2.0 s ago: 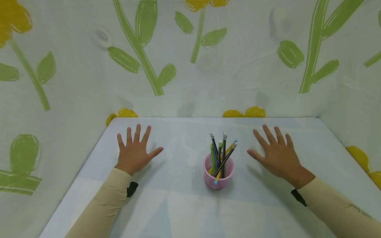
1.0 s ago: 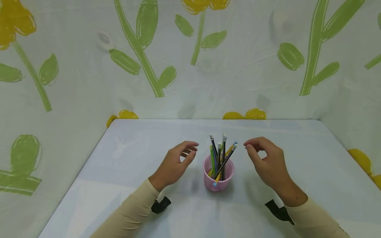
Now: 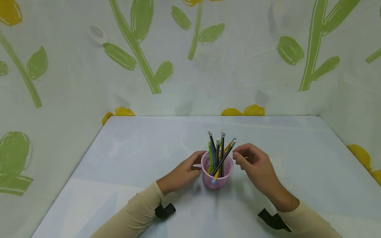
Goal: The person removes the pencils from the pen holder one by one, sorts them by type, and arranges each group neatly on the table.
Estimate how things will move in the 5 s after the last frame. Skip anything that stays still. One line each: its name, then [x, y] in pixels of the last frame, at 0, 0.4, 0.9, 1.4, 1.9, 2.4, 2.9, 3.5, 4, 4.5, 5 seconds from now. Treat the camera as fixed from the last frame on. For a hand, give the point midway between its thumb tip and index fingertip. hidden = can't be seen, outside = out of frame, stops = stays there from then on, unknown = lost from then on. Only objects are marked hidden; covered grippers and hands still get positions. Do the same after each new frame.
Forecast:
black striped pencil: [223, 159] [223, 159] [223, 159] [224, 159] [226, 158] [230, 156] [243, 152] [259, 149] [263, 145] [253, 144] [242, 157]
left hand: [205, 162] [211, 169] stops
right hand: [232, 154] [224, 161] [222, 163] [222, 164] [225, 162] [230, 156] [242, 150] [258, 147] [261, 143] [254, 135] [242, 143]

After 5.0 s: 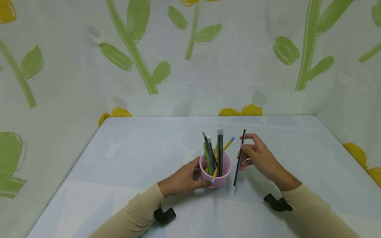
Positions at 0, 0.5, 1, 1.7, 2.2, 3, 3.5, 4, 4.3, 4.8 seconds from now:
black striped pencil: [240, 156] [238, 166] [240, 171] [243, 174] [241, 175] stops
right hand: [240, 142] [237, 150] [237, 155] [238, 159] [237, 161] [233, 158] [233, 157] [230, 158] [228, 160] [225, 155]

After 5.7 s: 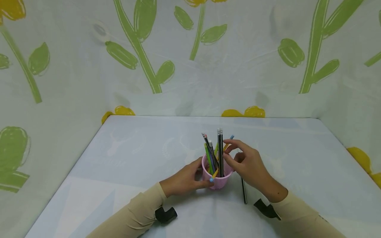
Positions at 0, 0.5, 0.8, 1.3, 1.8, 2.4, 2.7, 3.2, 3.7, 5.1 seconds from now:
black striped pencil: [221, 153] [221, 153] [221, 153] [221, 153] [219, 153] [224, 153] [229, 150] [242, 142] [253, 137] [248, 155]
right hand: [222, 151] [219, 151] [219, 154] [218, 156] [219, 158] [223, 157] [227, 151] [240, 143] [252, 134] [249, 141]

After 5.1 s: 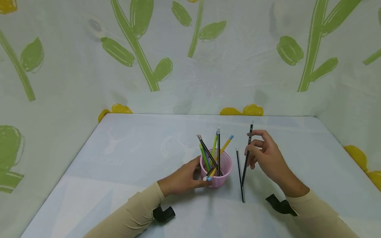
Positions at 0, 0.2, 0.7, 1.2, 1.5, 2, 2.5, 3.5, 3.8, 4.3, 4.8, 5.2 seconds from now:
black striped pencil: [247, 154] [246, 158] [244, 166] [244, 172] [245, 173] [246, 174] [244, 174] [240, 176] stops
right hand: [247, 140] [245, 144] [240, 152] [241, 158] [241, 159] [242, 159] [239, 160] [236, 161] [236, 158] [231, 156] [224, 154] [221, 151]

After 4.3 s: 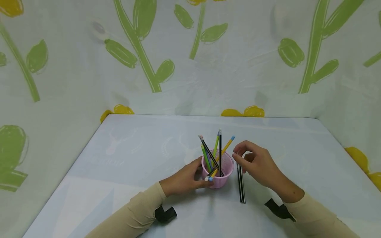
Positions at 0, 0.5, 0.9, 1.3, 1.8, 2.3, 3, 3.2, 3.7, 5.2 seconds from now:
black striped pencil: [220, 153] [220, 153] [220, 153] [220, 153] [220, 153] [221, 153] [227, 150] [229, 147] [237, 141] [257, 147]
right hand: [232, 157] [225, 155] [223, 151] [220, 151] [217, 152] [220, 153] [225, 147] [227, 145] [237, 137] [257, 137]

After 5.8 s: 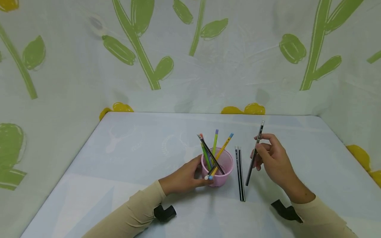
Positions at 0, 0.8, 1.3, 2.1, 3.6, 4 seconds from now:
black striped pencil: [255, 153] [248, 162] [246, 165] [247, 172] stops
right hand: [255, 142] [246, 151] [244, 153] [243, 157] [240, 161] [240, 162]

